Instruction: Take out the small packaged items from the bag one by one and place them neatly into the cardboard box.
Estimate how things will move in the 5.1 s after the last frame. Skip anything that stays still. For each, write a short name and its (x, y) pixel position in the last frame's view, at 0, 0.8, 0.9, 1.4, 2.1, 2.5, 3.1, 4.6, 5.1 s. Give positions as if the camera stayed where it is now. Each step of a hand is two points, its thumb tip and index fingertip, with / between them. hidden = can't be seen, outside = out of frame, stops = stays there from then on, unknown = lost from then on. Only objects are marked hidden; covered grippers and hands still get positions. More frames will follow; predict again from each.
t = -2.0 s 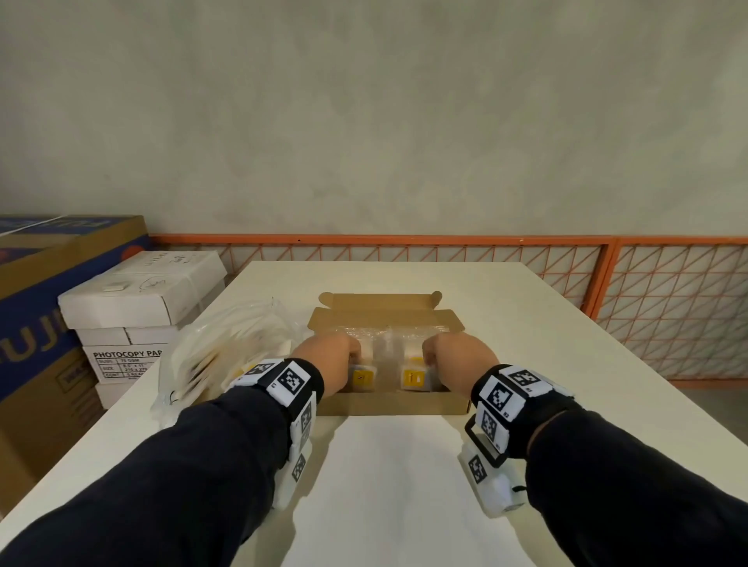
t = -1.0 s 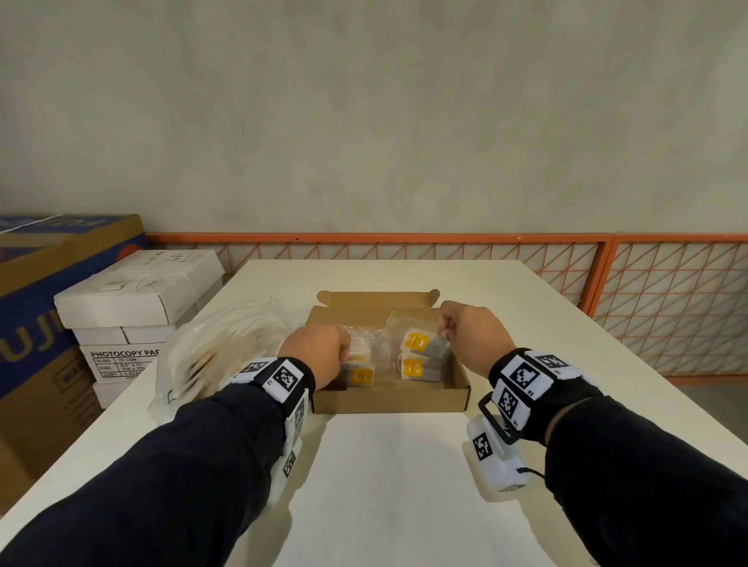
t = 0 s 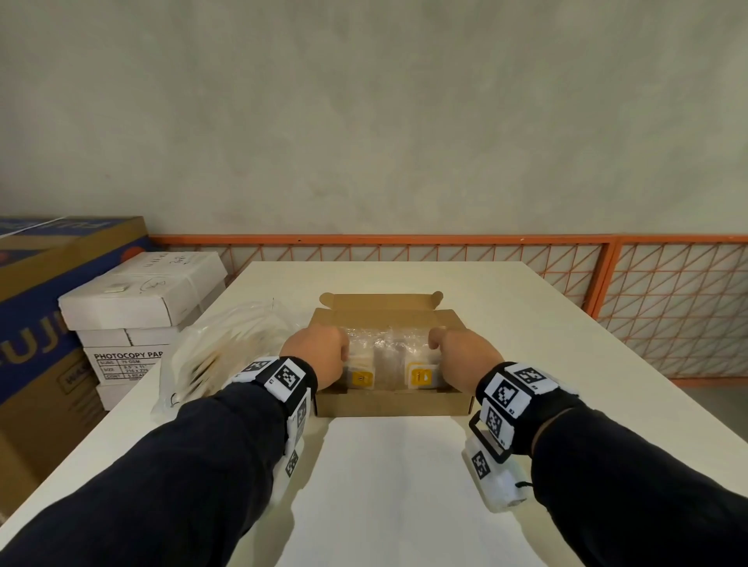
clear sachet with yellow label: hidden hidden hidden hidden hidden hidden hidden (464, 308) (443, 326)
clear sachet with yellow label: hidden hidden hidden hidden hidden hidden hidden (429, 365) (415, 377)
clear sachet with yellow label: hidden hidden hidden hidden hidden hidden hidden (403, 330) (388, 360)
left hand: (333, 354)/(346, 358) (333, 356)/(344, 358) (333, 357)/(344, 358) (326, 350)/(336, 353) (361, 353)/(361, 359) (371, 374)/(349, 387) (258, 397)/(245, 372) (406, 360)/(414, 329) (392, 356)/(393, 351)
right hand: (455, 361)/(435, 345) (439, 374)/(422, 345) (440, 378)/(422, 344) (449, 360)/(435, 353) (428, 364)/(417, 359) (436, 379)/(436, 384) (419, 359)/(406, 364) (443, 336)/(453, 303) (431, 359)/(426, 332)

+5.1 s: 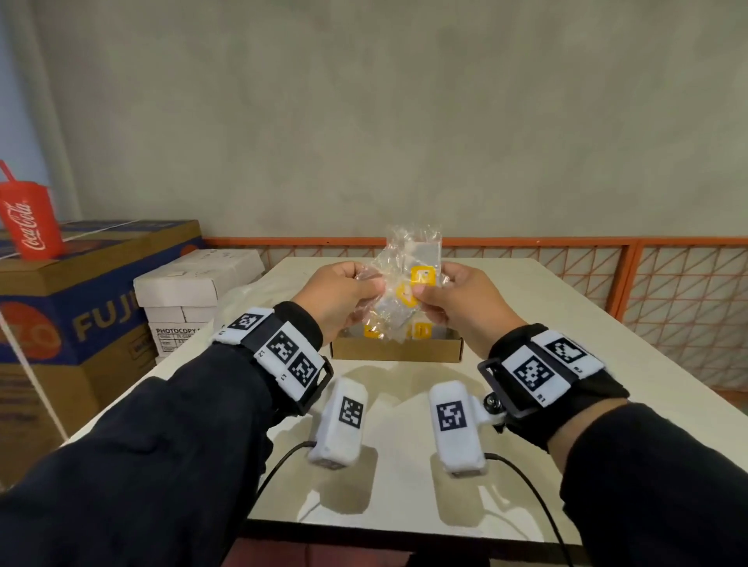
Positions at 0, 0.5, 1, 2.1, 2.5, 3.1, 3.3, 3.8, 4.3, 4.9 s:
clear sachet with yellow label: (423, 264) (437, 256) (397, 256) (369, 262) (372, 269) (412, 241) (414, 242) (417, 246) (405, 284) (404, 316)
clear sachet with yellow label: (401, 302) (415, 294) (393, 297) (381, 298) (377, 304) (393, 282) (386, 287) (369, 287) (377, 295) (374, 311)
clear sachet with yellow label: (380, 286) (361, 273) (369, 273) (349, 276) (353, 284) (373, 280) (372, 275) (368, 263) (379, 274) hidden
left hand: (384, 286)/(383, 278) (357, 259)/(355, 259) (369, 250)/(370, 252) (340, 266)/(341, 253) (356, 262)/(356, 259) (377, 256)/(384, 261) (377, 264)/(379, 265) (357, 268)/(365, 258) (368, 273)/(373, 261) (369, 296)/(372, 277)
right hand: (413, 288)/(411, 270) (423, 274)/(421, 273) (384, 268)/(381, 272) (376, 273)/(361, 267) (370, 281)/(358, 278) (403, 256)/(401, 247) (403, 256)/(401, 251) (419, 257)/(423, 265) (400, 263)/(399, 267) (394, 301)/(393, 296)

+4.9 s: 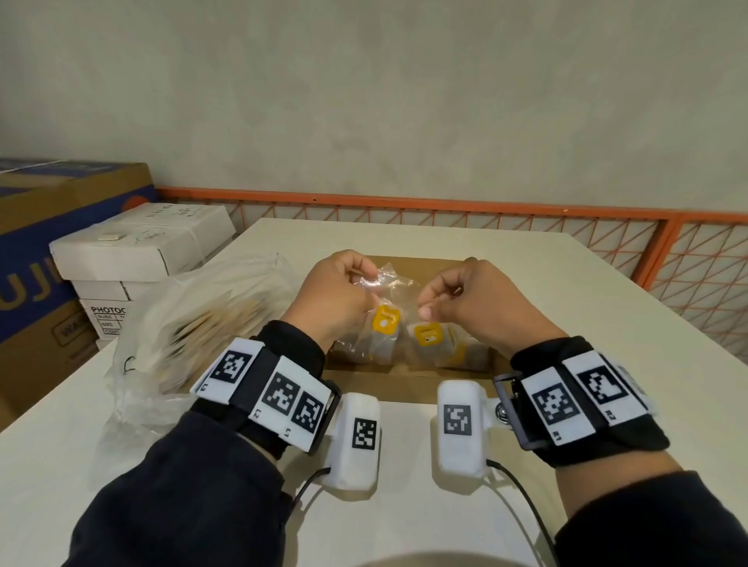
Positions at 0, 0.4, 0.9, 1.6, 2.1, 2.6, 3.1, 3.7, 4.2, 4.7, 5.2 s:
clear sachet with yellow label: (431, 339) (424, 348) (438, 346) (460, 349) (456, 351) (452, 338) (461, 350) (448, 350) (451, 344) (443, 341) (453, 357)
clear sachet with yellow label: (383, 327) (389, 349) (398, 336) (400, 329) (377, 345) (375, 347) (375, 347) (370, 348) stops
left hand: (376, 301)/(382, 274) (390, 339)/(390, 315) (391, 326)/(394, 322) (388, 345)/(397, 329) (360, 352)/(376, 337) (361, 346)/(376, 340) (359, 346)/(375, 338) (359, 327)/(373, 322) stops
right hand: (415, 313)/(416, 306) (441, 333)/(444, 328) (444, 326)/(441, 322) (473, 332)/(464, 317) (459, 343)/(448, 316) (471, 335)/(476, 314) (477, 359)/(461, 326) (460, 352)/(448, 327) (474, 332)/(469, 327) (471, 337)/(469, 306) (482, 315)/(475, 303)

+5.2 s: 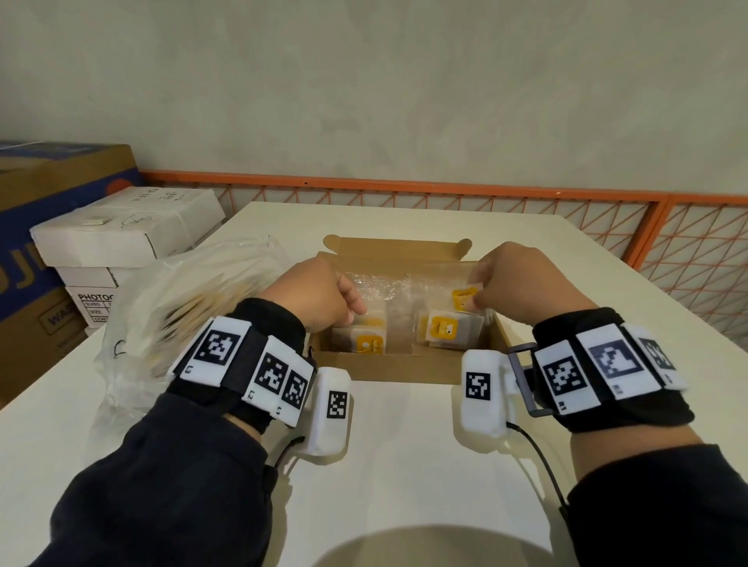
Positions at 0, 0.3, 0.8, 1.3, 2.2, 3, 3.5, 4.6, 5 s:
clear sachet with yellow label: (366, 334) (366, 334) (370, 338) (367, 337) (370, 337) (379, 342) (371, 332) (359, 331) (359, 331)
clear sachet with yellow label: (464, 300) (473, 287) (461, 307) (466, 306) (445, 339) (435, 345) (438, 333) (450, 335) (450, 335)
left hand: (353, 314)/(367, 308) (353, 314)/(367, 307) (347, 325)/(359, 315) (342, 308)/(357, 309) (350, 313)/(351, 313) (382, 336)/(383, 342) (371, 332)/(349, 339) (237, 316)/(218, 309) (199, 261)/(197, 264)
right hand: (477, 295)/(470, 284) (497, 253)/(486, 260) (477, 294)/(469, 288) (468, 286)/(455, 287) (471, 323)/(455, 321) (435, 332)/(429, 338) (455, 337)/(471, 352) (430, 296)/(412, 293) (421, 301)/(403, 293)

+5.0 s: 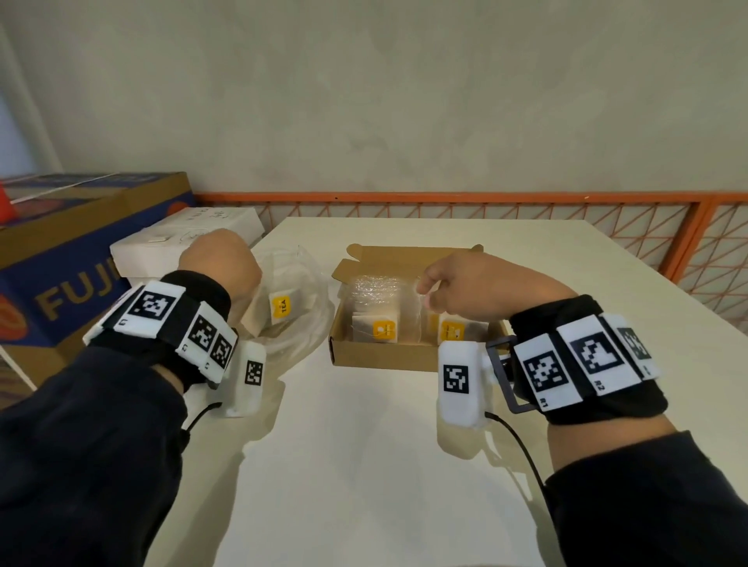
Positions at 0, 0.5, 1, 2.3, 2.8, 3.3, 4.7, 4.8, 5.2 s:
clear sachet with yellow label: (276, 307) (318, 252) (412, 226) (400, 257) (403, 261) (396, 242) (383, 307) stops
pair of clear sachets with yellow labels: hidden (339, 232) (447, 235) (469, 211) (425, 237) (421, 230) (469, 276) (469, 276) (453, 294)
left hand: (244, 267)/(242, 270) (310, 214)/(323, 201) (411, 231)/(413, 221) (389, 250)/(383, 218) (411, 231)/(418, 250) (406, 241)/(403, 244) (357, 319)/(379, 317) (361, 318)/(381, 322) (375, 328)/(381, 324)
right hand: (426, 298)/(412, 292) (389, 287)/(390, 247) (425, 248)/(425, 228) (458, 228)/(466, 200) (427, 247)/(423, 231) (408, 248)/(416, 222) (491, 282)/(468, 281) (492, 281)/(470, 279) (474, 297)/(455, 302)

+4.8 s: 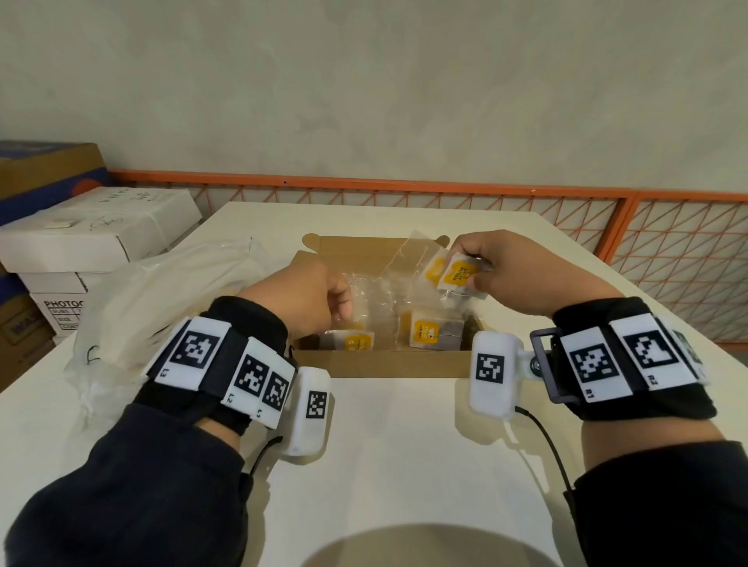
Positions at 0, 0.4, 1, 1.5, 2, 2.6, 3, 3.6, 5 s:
clear sachet with yellow label: (356, 310) (353, 313) (351, 328) (350, 334) (350, 335) (355, 334) (347, 334) stops
pair of clear sachets with yellow labels: (451, 272) (434, 292) (430, 334) (431, 336) (432, 337) (420, 334) (428, 335) (434, 332) (434, 332)
left hand: (326, 321)/(350, 325) (342, 332)/(349, 327) (339, 314)/(350, 312) (326, 298)/(344, 303) (334, 306)/(350, 305) (357, 335)/(346, 344) (335, 275)/(336, 281) (246, 333)/(226, 335) (372, 230)/(378, 215)
right hand: (473, 277)/(449, 275) (453, 295)/(433, 301) (450, 303)/(432, 317) (456, 305)/(433, 312) (450, 304)/(426, 317) (417, 337)/(439, 351) (425, 310)/(435, 328) (405, 268)/(395, 277) (419, 242)/(401, 184)

